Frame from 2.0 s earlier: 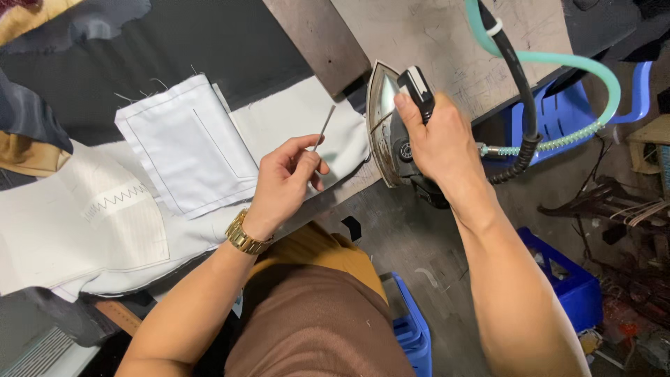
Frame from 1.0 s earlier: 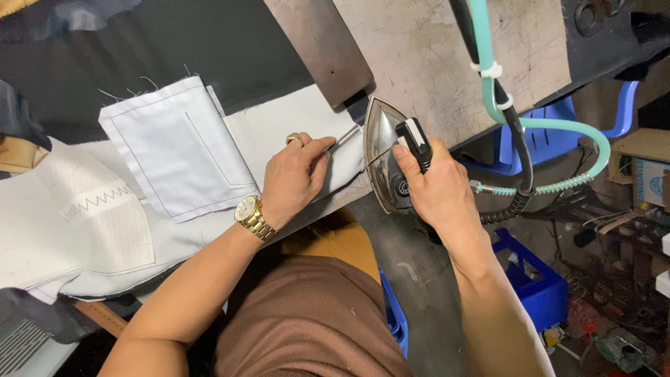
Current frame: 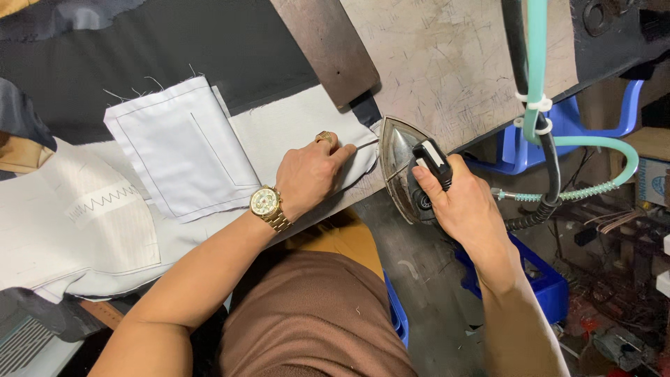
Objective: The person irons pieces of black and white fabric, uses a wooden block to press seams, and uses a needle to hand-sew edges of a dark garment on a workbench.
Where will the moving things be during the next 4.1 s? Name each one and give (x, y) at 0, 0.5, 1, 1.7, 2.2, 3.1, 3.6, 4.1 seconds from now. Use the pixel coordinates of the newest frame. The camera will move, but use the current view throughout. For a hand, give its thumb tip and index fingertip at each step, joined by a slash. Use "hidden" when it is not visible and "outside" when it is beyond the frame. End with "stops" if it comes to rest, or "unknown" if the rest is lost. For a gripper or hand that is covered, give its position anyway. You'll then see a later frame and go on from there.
steam iron with black handle: (412, 171) (412, 164) (500, 17) stops
thin metal awl: (361, 147) (364, 145) (364, 145) (365, 144) (362, 145) (402, 21) outside outside
dark brown pressing block: (329, 47) (329, 47) (329, 47) (394, 106) (396, 142) (387, 124) stops
left hand: (336, 160)/(349, 151) (337, 163)/(352, 149) (334, 165)/(352, 142) (338, 158)/(353, 147) (338, 160)/(351, 148) (374, 9)/(366, 14) outside (326, 120)/(330, 93)
right hand: (420, 165)/(440, 183) (419, 158)/(443, 171) (301, 79)/(338, 40) (382, 148)/(400, 122) (372, 177)/(402, 155) (367, 160)/(392, 133) stops

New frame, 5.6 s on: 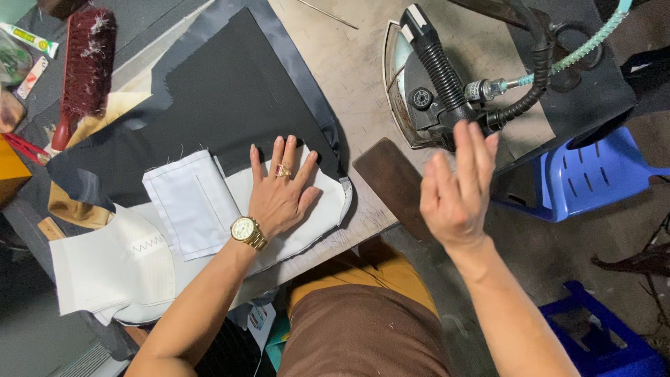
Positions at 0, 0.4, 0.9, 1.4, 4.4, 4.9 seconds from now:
steam iron with black handle: (425, 84) (425, 84) (416, 118) (274, 220) (285, 205) (283, 209)
dark brown pressing block: (398, 186) (400, 182) (474, 187) (456, 110) hidden hidden
left hand: (318, 187)/(317, 152) (356, 145)/(351, 116) (413, 146)/(422, 104) (289, 239)/(303, 207) (296, 218)/(314, 183) (298, 221)/(312, 185)
right hand: (424, 163)/(426, 152) (394, 210)/(405, 193) (453, 212)/(472, 197) (432, 117)/(467, 103) unknown

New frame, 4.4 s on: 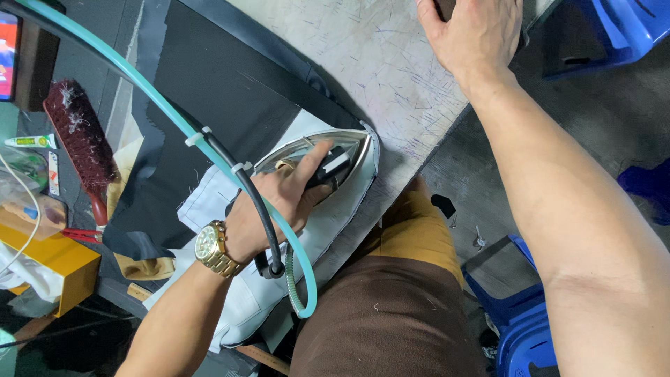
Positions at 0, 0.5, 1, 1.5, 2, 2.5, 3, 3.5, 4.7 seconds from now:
steam iron with black handle: (310, 180) (310, 186) (290, 180) outside outside outside outside outside outside
dark brown pressing block: hidden hidden hidden (465, 21) (457, 128) (310, 177) (317, 159) (226, 125) outside
black garment with white lining and pocket: (215, 188) (215, 188) (215, 188) (215, 188) (215, 188) (215, 188) (215, 188) (215, 188) (228, 197)
left hand: (324, 187)/(324, 140) (329, 189)/(324, 144) (296, 179)/(284, 131) outside (422, 56)/outside (320, 209)/(293, 171) (317, 187)/(293, 161) (233, 159)/(195, 139) (266, 189)/(269, 185)

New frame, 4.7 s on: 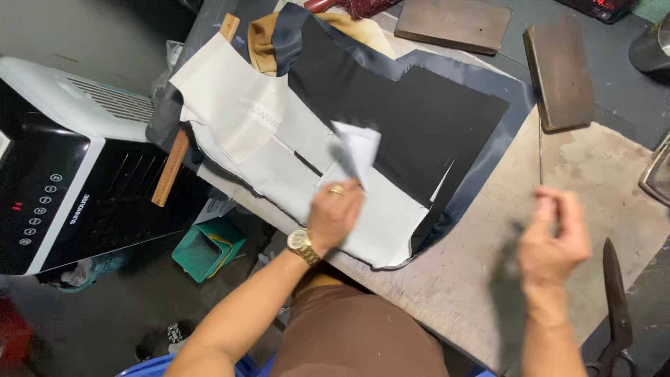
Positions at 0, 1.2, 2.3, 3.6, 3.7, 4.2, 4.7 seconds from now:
black garment with white lining and pocket: (340, 141) (277, 231) (347, 204) (344, 189) (357, 192) (339, 179) (333, 204)
left hand: (361, 197)/(362, 195) (161, 137)/(163, 133) (343, 234)/(361, 228) (307, 190)/(306, 183) (310, 213)/(307, 204) (224, 227)/(221, 230) (277, 271)/(285, 260)
right hand: (546, 198)/(536, 194) (482, 357)/(484, 320) (455, 306)/(457, 311) (458, 265)/(446, 238) (465, 257)/(453, 234) (481, 271)/(463, 241) (368, 292)/(382, 243)

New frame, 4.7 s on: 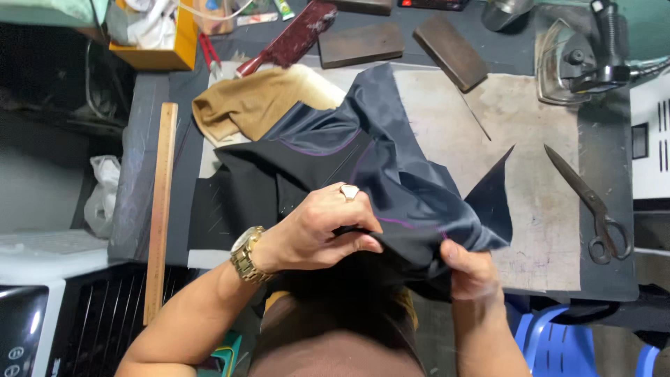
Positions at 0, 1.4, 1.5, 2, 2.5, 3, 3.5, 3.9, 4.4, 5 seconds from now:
black garment with white lining and pocket: (361, 199) (367, 213) (366, 214) (384, 194) (369, 248) (342, 265) (356, 266) (352, 248) (352, 250) (351, 253)
left hand: (379, 242)/(375, 236) (248, 154)/(253, 141) (255, 158)/(259, 143) (159, 103)/(171, 111) (129, 137)/(114, 172) (375, 223)/(377, 223) (381, 230)/(383, 231) (367, 200)/(371, 205) (378, 207)/(386, 208) (374, 190)/(375, 199)
right hand: (440, 243)/(421, 205) (542, 249)/(556, 236) (541, 245)/(554, 231) (602, 243)/(598, 232) (663, 265)/(646, 255) (406, 230)/(391, 222) (419, 237)/(412, 226) (423, 225)/(414, 215) (392, 223)/(401, 215) (404, 235)/(416, 204)

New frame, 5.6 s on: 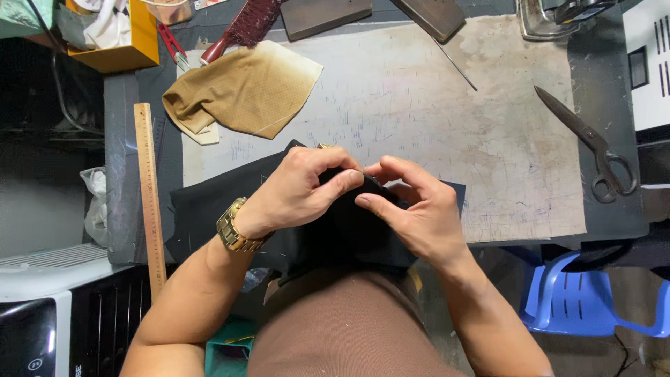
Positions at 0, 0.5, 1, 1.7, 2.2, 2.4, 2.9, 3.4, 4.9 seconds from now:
black garment with white lining and pocket: (330, 230) (327, 230) (323, 238) (309, 248) (313, 252) (314, 249) (317, 246) (317, 250) (312, 254)
left hand: (358, 171)/(362, 178) (354, 182)/(355, 181) (367, 191)/(370, 190) (377, 199)/(377, 192) (377, 200)/(372, 194) (369, 196)/(367, 193) (370, 202)/(374, 200) (371, 199)/(372, 200) (364, 202)/(361, 205)
right hand: (361, 199)/(378, 163) (391, 198)/(405, 169) (403, 199)/(415, 176) (385, 198)/(393, 186) (384, 201)/(386, 196) (395, 196)/(400, 190) (388, 202)/(392, 187) (385, 202)/(386, 194) (383, 210)/(380, 202)

